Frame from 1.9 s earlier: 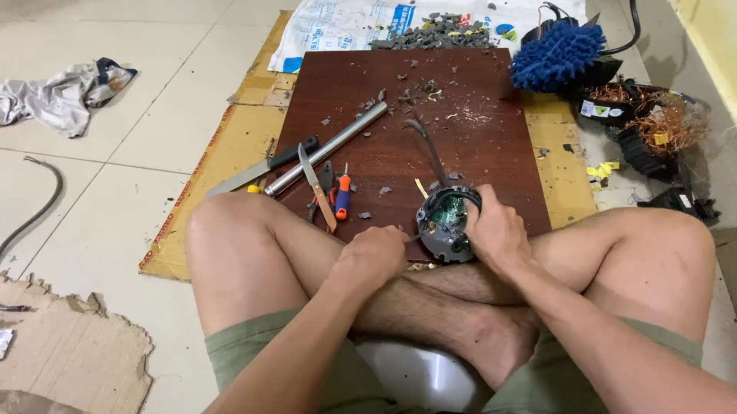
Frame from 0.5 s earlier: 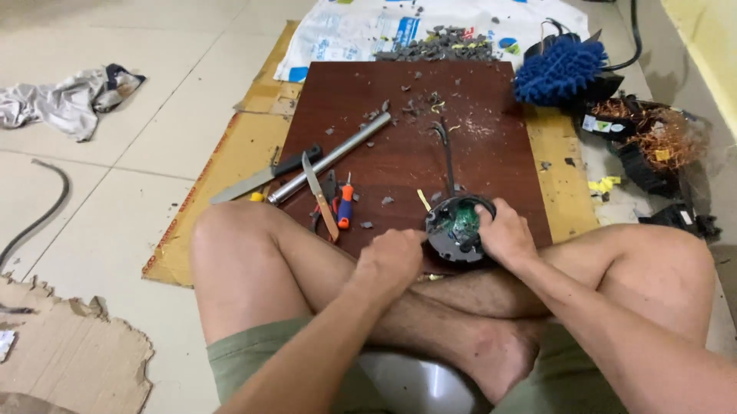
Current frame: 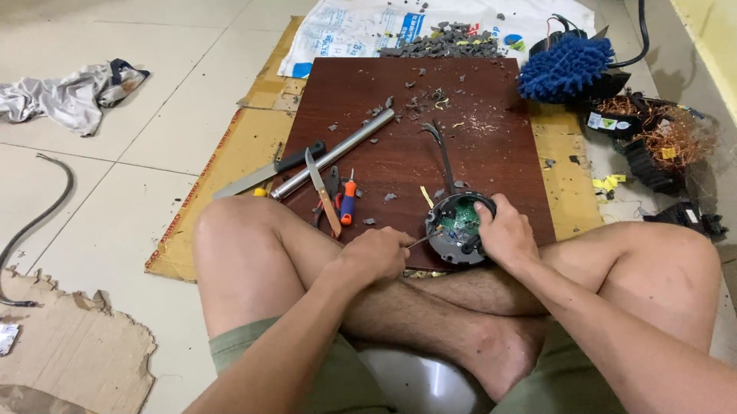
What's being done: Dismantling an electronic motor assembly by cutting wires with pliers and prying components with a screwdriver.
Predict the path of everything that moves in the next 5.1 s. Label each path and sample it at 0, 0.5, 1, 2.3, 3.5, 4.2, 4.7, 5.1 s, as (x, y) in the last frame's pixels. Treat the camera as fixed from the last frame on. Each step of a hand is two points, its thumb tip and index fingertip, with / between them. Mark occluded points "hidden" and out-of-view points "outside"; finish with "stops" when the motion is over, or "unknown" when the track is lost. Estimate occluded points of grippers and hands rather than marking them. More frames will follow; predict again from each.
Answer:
round black motor assembly with circuit board and cable: (461, 229) (452, 228) (468, 220) (488, 218) (474, 217) (466, 232) (462, 236) (461, 240)
long blue-handled screwdriver: (415, 243) (427, 227) (440, 211) (384, 183) stops
red-handled pliers: (329, 198) (329, 198) (329, 198) (329, 198) (331, 186) (386, 192) (426, 231) (426, 226)
wooden-handled knife: (322, 192) (322, 192) (322, 192) (317, 186) (262, 195) stops
left hand: (407, 251)/(410, 252) (420, 254)/(410, 265) (414, 232)/(412, 236) (363, 202)/(352, 204) (343, 210)/(316, 203) (373, 214)/(370, 204) (405, 238)/(398, 229) (410, 233)/(400, 223)
right hand: (481, 206)/(485, 210) (473, 209)/(479, 207) (476, 201)/(483, 182) (460, 228)/(466, 208) (475, 206)/(473, 191) (479, 221)/(487, 207) (477, 218)/(485, 206) (469, 222)/(469, 199)

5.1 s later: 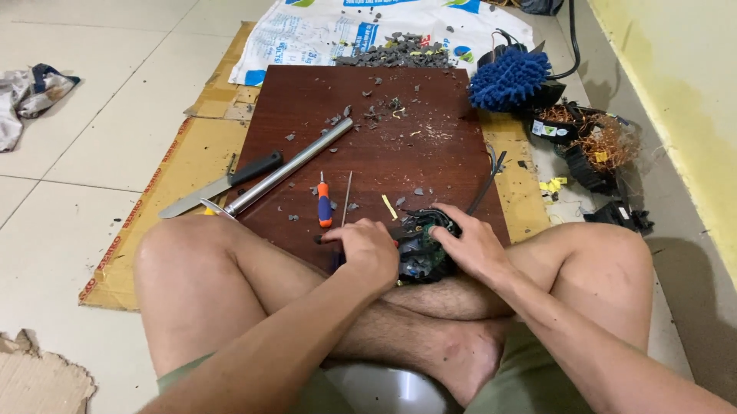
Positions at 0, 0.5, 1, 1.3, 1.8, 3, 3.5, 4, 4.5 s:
round black motor assembly with circuit board and cable: (425, 246) (425, 242) (422, 235) (435, 202) (434, 213) stops
red-handled pliers: (389, 237) (397, 240) (372, 235) (373, 228) (381, 235) (361, 217) (370, 225) stops
small gray component with thin wire: hidden hidden hidden hidden (428, 224) (418, 210) (419, 221) (411, 233) (410, 236)
left hand: (375, 242)/(365, 232) (384, 244)/(372, 248) (355, 251)/(364, 240) (362, 241)/(364, 232) (364, 247)/(370, 237) (348, 232)/(351, 214) (349, 236)/(355, 216) (360, 229)/(368, 210) (364, 227)/(369, 211)
right hand: (431, 230)/(430, 206) (428, 231)/(432, 204) (436, 215)/(433, 198) (441, 209)/(475, 179) (428, 232)/(423, 217) (422, 216)/(421, 208) (424, 216)/(422, 214) (407, 229)/(414, 221) (403, 233)/(412, 225)

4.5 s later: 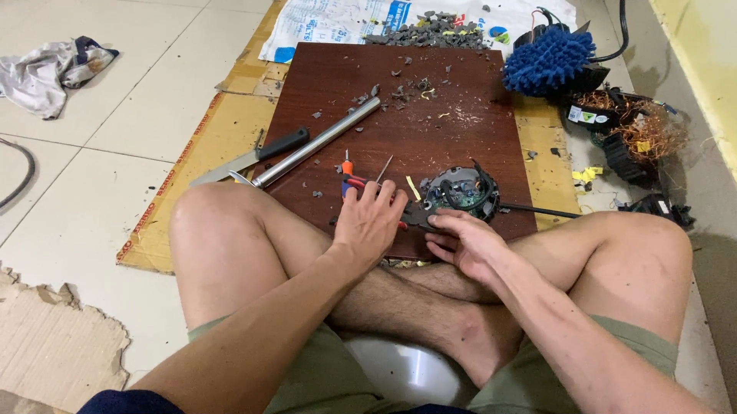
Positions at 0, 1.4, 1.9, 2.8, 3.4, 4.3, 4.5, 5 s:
red-handled pliers: (397, 210) (419, 191) (395, 209) (398, 197) (415, 199) (406, 217) (418, 207) (418, 211)
small gray component with thin wire: (435, 222) (426, 140) (412, 145) (391, 153) (416, 163) (418, 162) (445, 171) (450, 201)
left hand: (389, 210)/(395, 195) (431, 210)/(420, 204) (414, 202)/(414, 209) (426, 207)/(416, 214) (431, 214)/(418, 218) (414, 234)/(421, 229) (416, 219)/(403, 215) (402, 224)/(402, 211)
right hand: (428, 218)/(438, 211) (400, 246)/(408, 229) (378, 243)/(402, 224) (391, 252)/(398, 225) (407, 250)/(410, 237) (438, 187)/(433, 186) (447, 174)/(441, 179) (450, 189)/(450, 203)

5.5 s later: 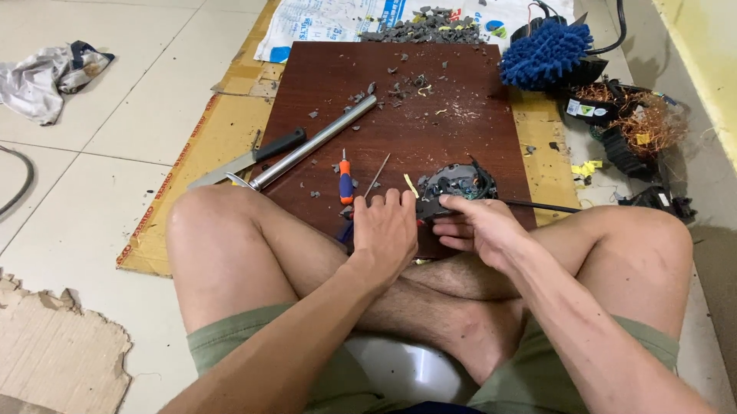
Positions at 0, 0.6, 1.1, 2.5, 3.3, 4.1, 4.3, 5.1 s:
red-handled pliers: (417, 214) (412, 198) (413, 196) (415, 205) (390, 224) (383, 221) stops
small gray component with thin wire: (447, 206) (412, 147) (413, 150) (425, 155) (434, 228) (428, 241) stops
left hand: (399, 223)/(399, 211) (423, 209)/(413, 208) (420, 214)/(409, 212) (420, 220)/(406, 213) (380, 229)/(379, 211) (375, 230)/(377, 207) (375, 229)/(374, 212) (375, 225)/(381, 198)
right hand: (441, 196)/(444, 208) (372, 268)/(391, 236) (386, 259)/(403, 237) (413, 259)/(404, 239) (427, 219)/(428, 220) (420, 233)/(418, 228) stops

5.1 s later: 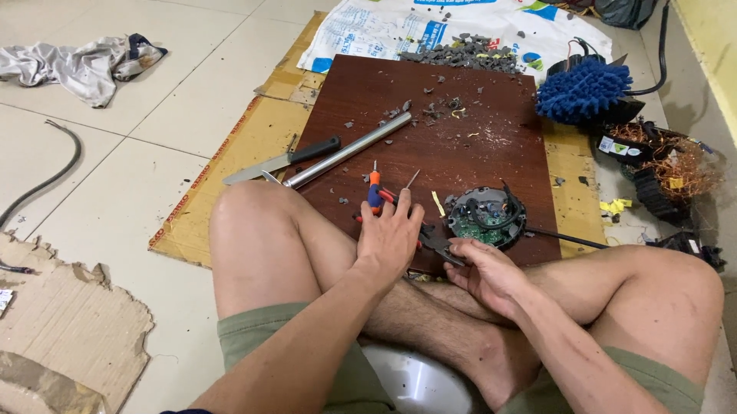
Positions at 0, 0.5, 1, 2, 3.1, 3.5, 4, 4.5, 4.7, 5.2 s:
red-handled pliers: (419, 228) (418, 229) (413, 227) (358, 190) stops
small gray component with thin wire: (455, 255) (452, 256) (456, 247) (445, 245) (449, 249) (445, 250) (449, 248) (455, 244) (454, 240) (463, 237)
left hand: (404, 233)/(412, 208) (403, 236)/(414, 210) (397, 231)/(403, 210) (436, 248)/(442, 239) (445, 256)/(445, 252) (442, 255)/(444, 252) (442, 248)/(442, 247) (436, 231)/(436, 229) (436, 228)/(436, 229) (432, 218)/(431, 221)
right hand: (450, 248)/(450, 242) (445, 250)/(445, 245) (454, 244)/(454, 241) (455, 248)/(447, 239) (449, 246)/(446, 252) (445, 250)/(438, 255) (452, 250)/(446, 251) (460, 243)/(457, 244) (470, 242)/(458, 232) (469, 239)/(461, 233)

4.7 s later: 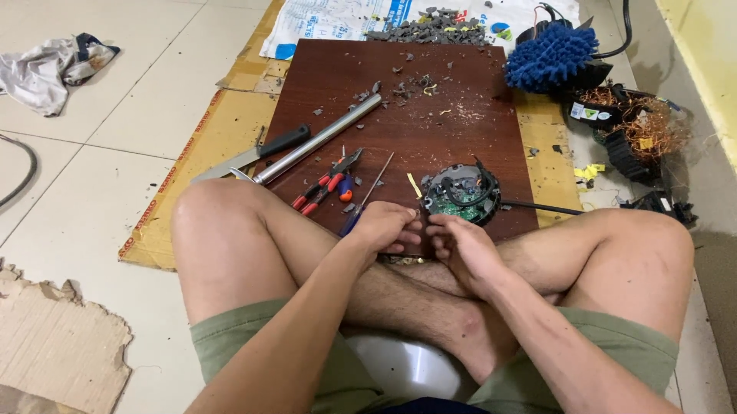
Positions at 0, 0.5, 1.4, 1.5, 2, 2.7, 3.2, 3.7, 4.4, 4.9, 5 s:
left hand: (410, 214)/(412, 215) (404, 204)/(405, 207) (423, 232)/(428, 226) (422, 230)/(426, 225) (422, 235)/(425, 228) (414, 223)/(414, 225) (414, 220)/(415, 224) (412, 218)/(415, 221) (401, 208)/(403, 212) stops
right hand: (444, 225)/(432, 215) (443, 221)/(435, 216) (437, 219)/(432, 225) (437, 219)/(430, 227) (432, 224)/(427, 229) (434, 225)/(428, 221) (430, 230)/(427, 229) (431, 212)/(421, 239) (431, 236)/(426, 224) (430, 224)/(430, 233) (430, 230)/(427, 228)

